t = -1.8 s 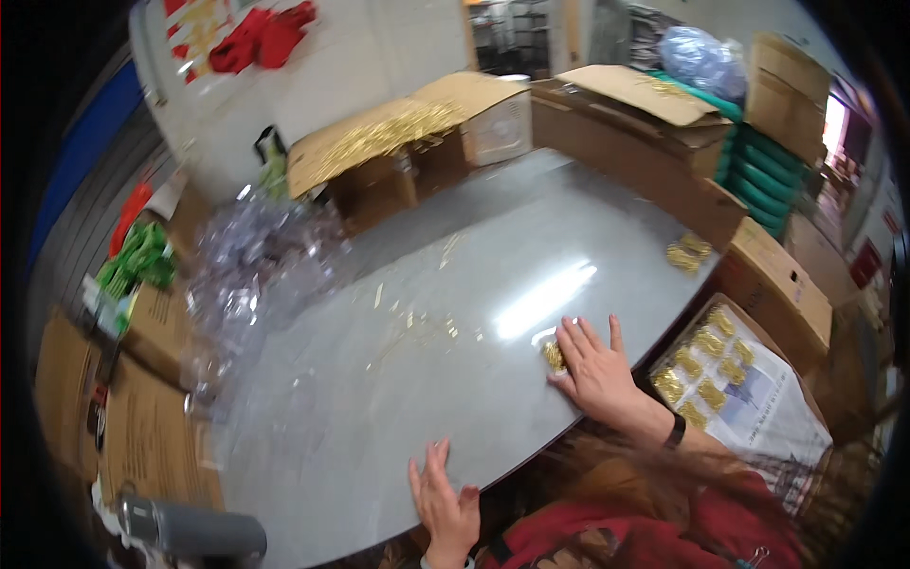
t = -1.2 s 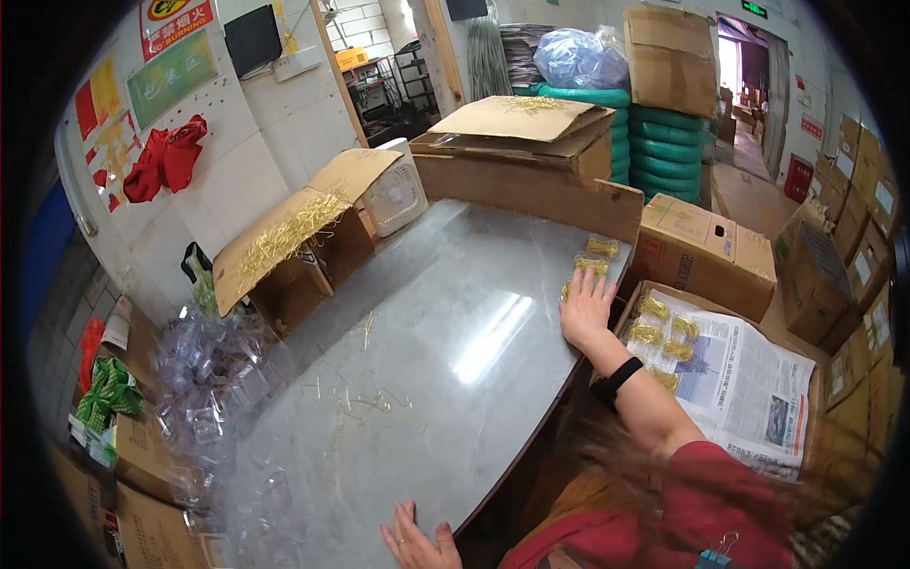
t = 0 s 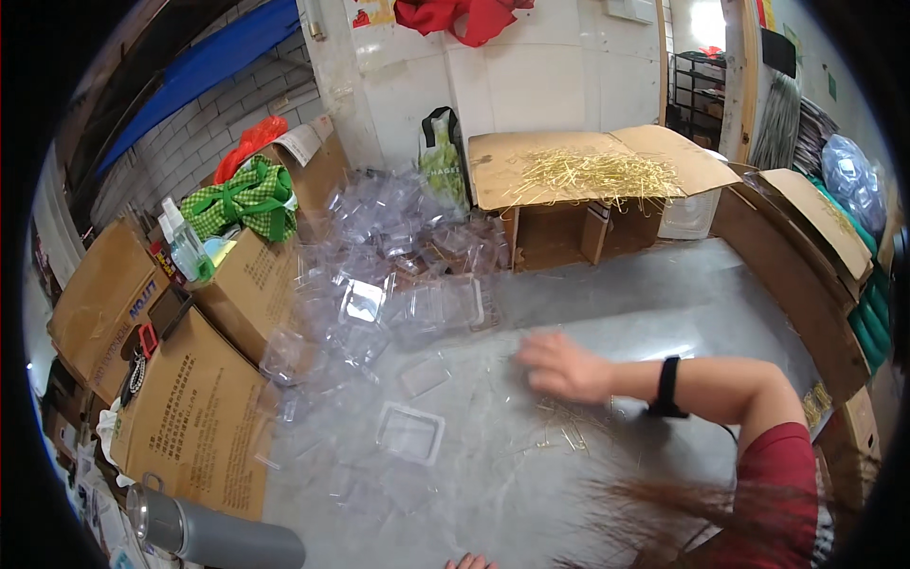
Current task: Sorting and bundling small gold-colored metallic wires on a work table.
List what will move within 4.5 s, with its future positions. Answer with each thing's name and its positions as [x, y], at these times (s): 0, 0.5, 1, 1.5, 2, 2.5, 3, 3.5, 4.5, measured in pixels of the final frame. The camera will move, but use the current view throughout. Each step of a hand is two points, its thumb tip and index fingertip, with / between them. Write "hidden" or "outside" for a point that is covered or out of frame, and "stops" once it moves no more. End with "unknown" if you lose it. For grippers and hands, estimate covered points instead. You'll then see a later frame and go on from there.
small bunch of gold wires: [566, 424] [566, 424] [566, 424] [540, 429] [560, 489] [560, 489] [560, 489] [560, 489] [599, 548]
left hand: outside/[484, 561] outside/[487, 563] outside/[488, 564] outside outside/[488, 566] [516, 565]/[494, 556] [527, 561]/[499, 553] [543, 567]/[491, 542] outside/[551, 520]
right hand: [534, 386]/[521, 357] [509, 366]/[498, 336] [572, 282]/[577, 266] [569, 415]/[559, 384] [566, 420]/[553, 372] [513, 460]/[491, 418] [474, 466]/[455, 425] [604, 428]/[599, 393] [628, 549]/[624, 535]

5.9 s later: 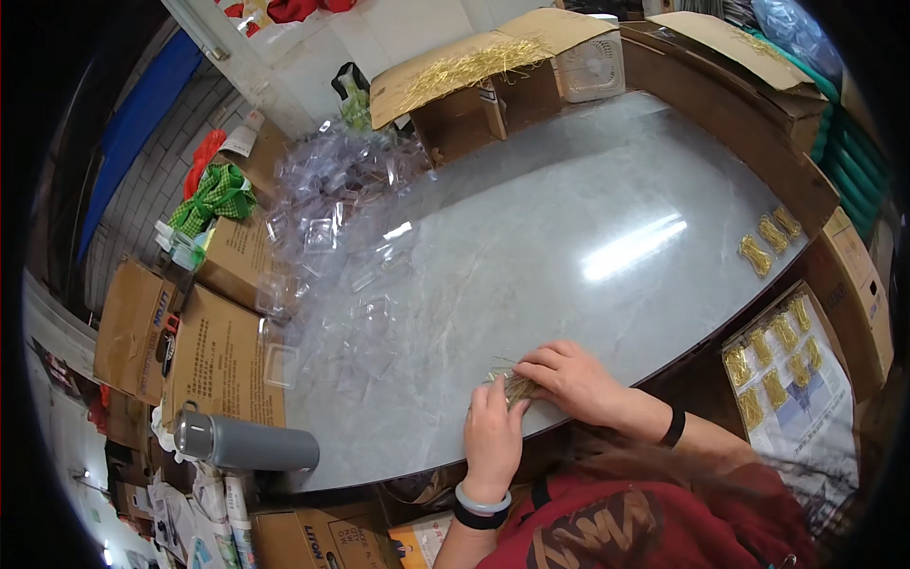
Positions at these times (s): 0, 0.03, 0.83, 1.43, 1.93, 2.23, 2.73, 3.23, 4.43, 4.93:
small bunch of gold wires: [516, 385] [516, 385] [539, 375] [530, 377] [523, 378] [526, 390] [521, 390] [506, 399] [540, 377] [534, 383]
left hand: [524, 405]/[501, 375] [524, 405]/[502, 375] [527, 395]/[508, 358] [525, 392]/[508, 356] [508, 385]/[496, 353] [528, 422]/[499, 367] [525, 410]/[499, 363] [493, 420]/[477, 387] [546, 409]/[523, 367] [542, 401]/[530, 374]
right hand: [535, 395]/[518, 366] [535, 396]/[518, 367] [564, 391]/[544, 364] [508, 386]/[501, 345] [527, 398]/[516, 369] [550, 404]/[531, 352] [543, 406]/[515, 363] [548, 401]/[526, 394] [584, 380]/[574, 358] [559, 384]/[551, 373]

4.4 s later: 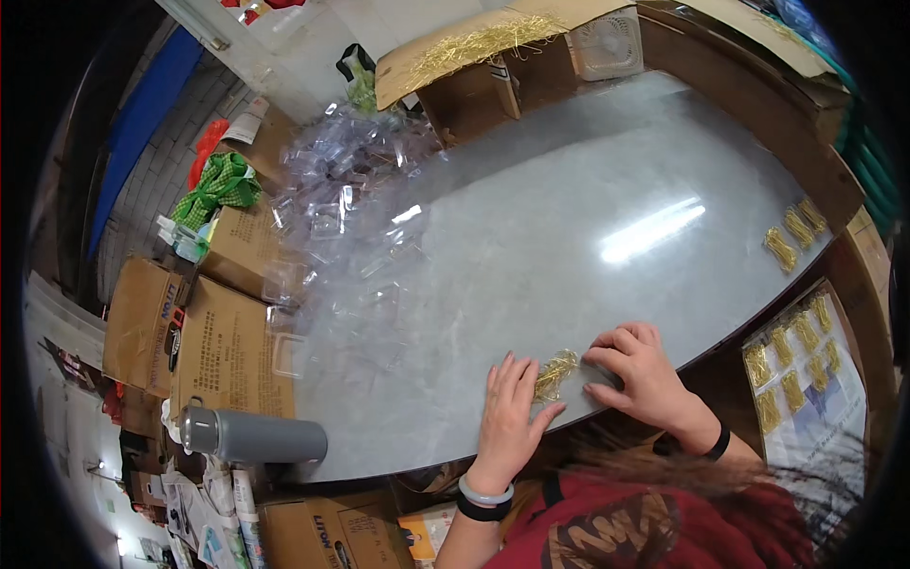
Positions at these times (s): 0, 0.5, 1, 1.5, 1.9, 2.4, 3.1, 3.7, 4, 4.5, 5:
small bunch of gold wires: [553, 374] [546, 380] [545, 383] [526, 388] [535, 385] [530, 393] [545, 385] [545, 379] [542, 379] stops
left hand: [559, 405]/[536, 361] [555, 397]/[543, 369] [557, 397]/[534, 353] [523, 424]/[500, 360] [518, 406]/[508, 373] [535, 409]/[509, 362] [533, 400]/[529, 375] [543, 405]/[529, 367] [533, 407]/[528, 368] [522, 399]/[517, 374] [525, 409]/[518, 363]
right hand: [600, 376]/[590, 354] [573, 380]/[566, 369] [573, 386]/[546, 355] [556, 403]/[535, 372] [579, 397]/[535, 368] [556, 397]/[533, 371] [567, 398]/[546, 361] [584, 391]/[564, 367] [585, 387]/[560, 371] [570, 524]/[554, 399] outside/[474, 515]

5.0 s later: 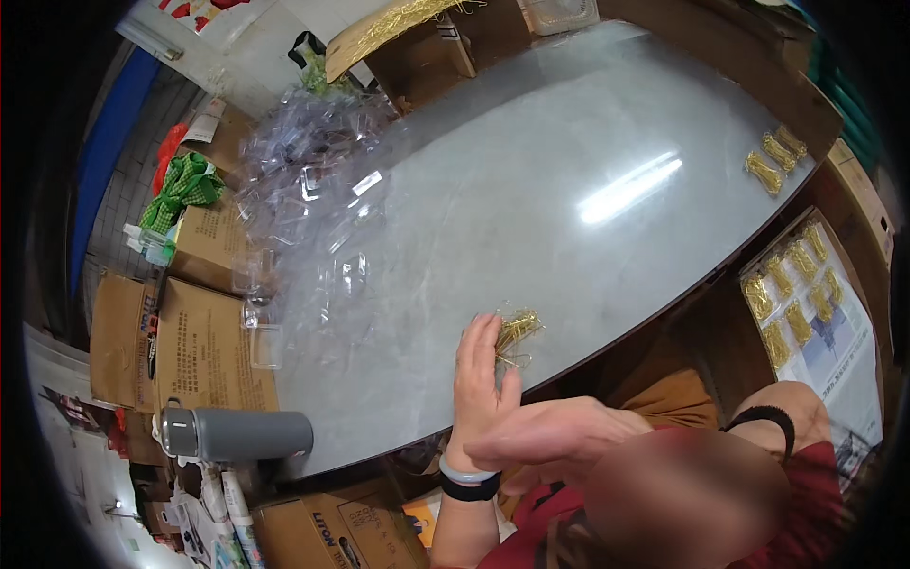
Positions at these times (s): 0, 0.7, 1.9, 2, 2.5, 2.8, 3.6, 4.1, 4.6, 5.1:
small bunch of gold wires: [516, 330] [520, 333] [497, 357] [494, 358] [521, 338] [521, 337] [510, 358] [506, 353] [506, 347] [503, 335]
clear plastic blister tray: hidden hidden hidden hidden hidden hidden hidden hidden [386, 323] [471, 383]
left hand: [507, 368]/[491, 318] [515, 356]/[496, 316] [478, 385]/[465, 373] [484, 376]/[474, 366] [526, 366]/[497, 311] [522, 365]/[503, 325] [512, 369]/[482, 322] [398, 363]/[373, 322] [408, 351]/[383, 299] [436, 400]/[442, 366]
right hand: outside/[438, 487] [541, 360]/[535, 299] [537, 354]/[502, 327] [535, 356]/[499, 331] [548, 335]/[517, 296] [549, 354]/[511, 292] [536, 361]/[503, 329] [543, 345]/[514, 325] [540, 340]/[516, 322] [529, 341]/[519, 321]

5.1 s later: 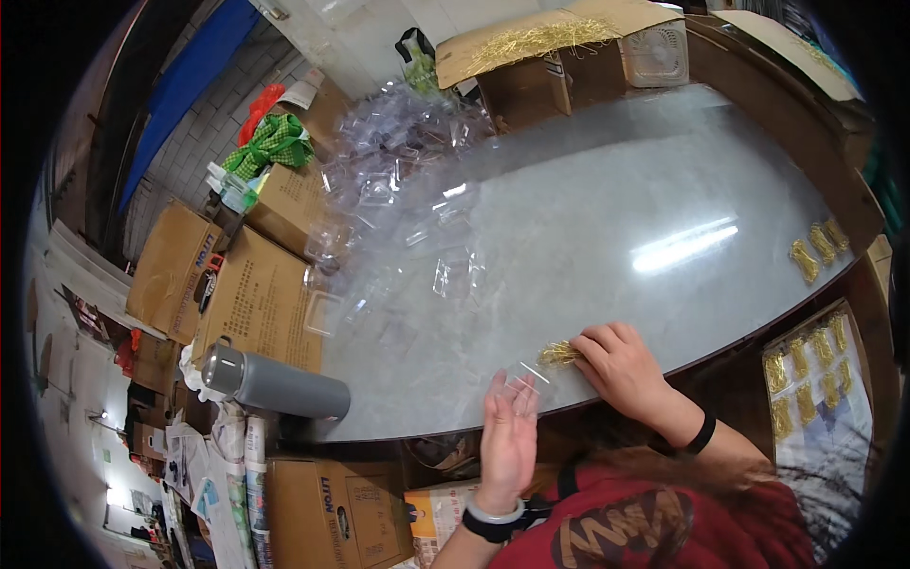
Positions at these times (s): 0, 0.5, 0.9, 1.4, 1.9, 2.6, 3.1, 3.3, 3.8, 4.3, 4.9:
small bunch of gold wires: [560, 353] [560, 360] [561, 363] [545, 456] [556, 353] [579, 361] stops
clear plastic blister tray: [523, 387] [521, 396] [543, 455] [550, 455] [556, 349] [579, 361] [585, 361] [585, 366] stops
left hand: [491, 394]/[500, 367] [483, 401]/[484, 366] [494, 437]/[545, 431] [511, 435]/[547, 428] [560, 348]/[519, 317] [583, 390]/[552, 338] [585, 391]/[566, 341] [585, 393]/[570, 344] [582, 388]/[566, 348] [580, 390]/[570, 352] [581, 389]/[572, 356]
right hand: [580, 363]/[577, 344] [587, 367]/[576, 349] [590, 371]/[575, 352] [574, 457]/[551, 440] [593, 355]/[569, 340] [622, 354]/[614, 330] [611, 355]/[610, 333] [606, 358]/[606, 345] [603, 336]/[595, 320] [608, 337]/[602, 327] [595, 353]/[596, 343]

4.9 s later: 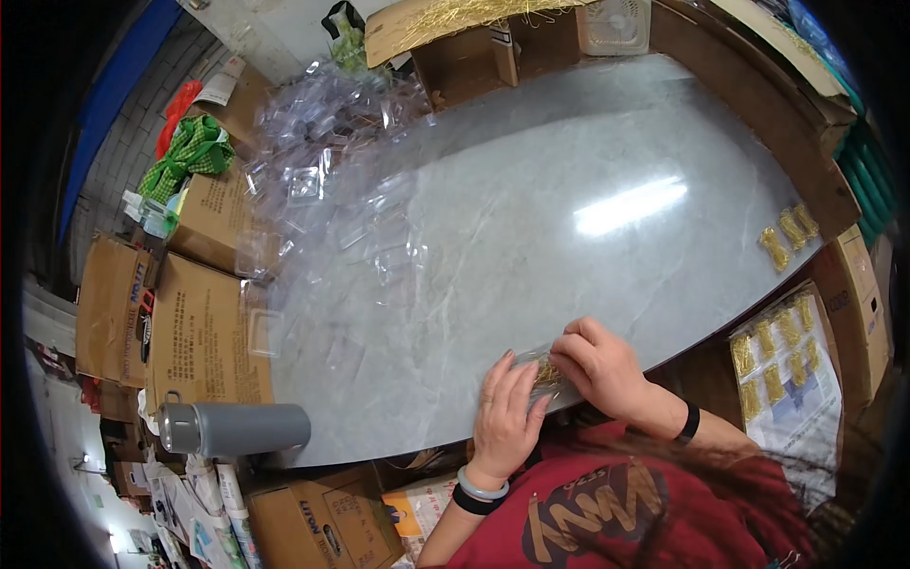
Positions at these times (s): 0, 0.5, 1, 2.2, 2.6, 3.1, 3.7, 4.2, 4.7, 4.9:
small bunch of gold wires: [545, 373] [537, 373] [524, 382] hidden hidden [459, 369] stops
clear plastic blister tray: [545, 376] [537, 376] [524, 382] hidden hidden [459, 369] stops
flat cardboard sheet: [476, 14] [476, 14] [476, 14] outside [520, 4] [522, 35] [508, 35] [474, 32] outside outside
large pile of gold wires: [481, 13] [481, 13] [481, 13] [491, 8] [509, 24] [549, 112] [566, 124] [561, 132] [543, 187] [543, 187]
left hand: [545, 395]/[534, 363] [545, 395]/[517, 355] [545, 399]/[506, 355] unknown
right hand: [558, 359]/[558, 350] [548, 358]/[547, 334] [547, 378]/[542, 356] [559, 3]/[558, 4] [589, 39]/[589, 37] [598, 94]/[597, 93] [607, 101]/[601, 100] [592, 103]/[580, 97] [578, 138]/[583, 134] [575, 120]/[590, 101]

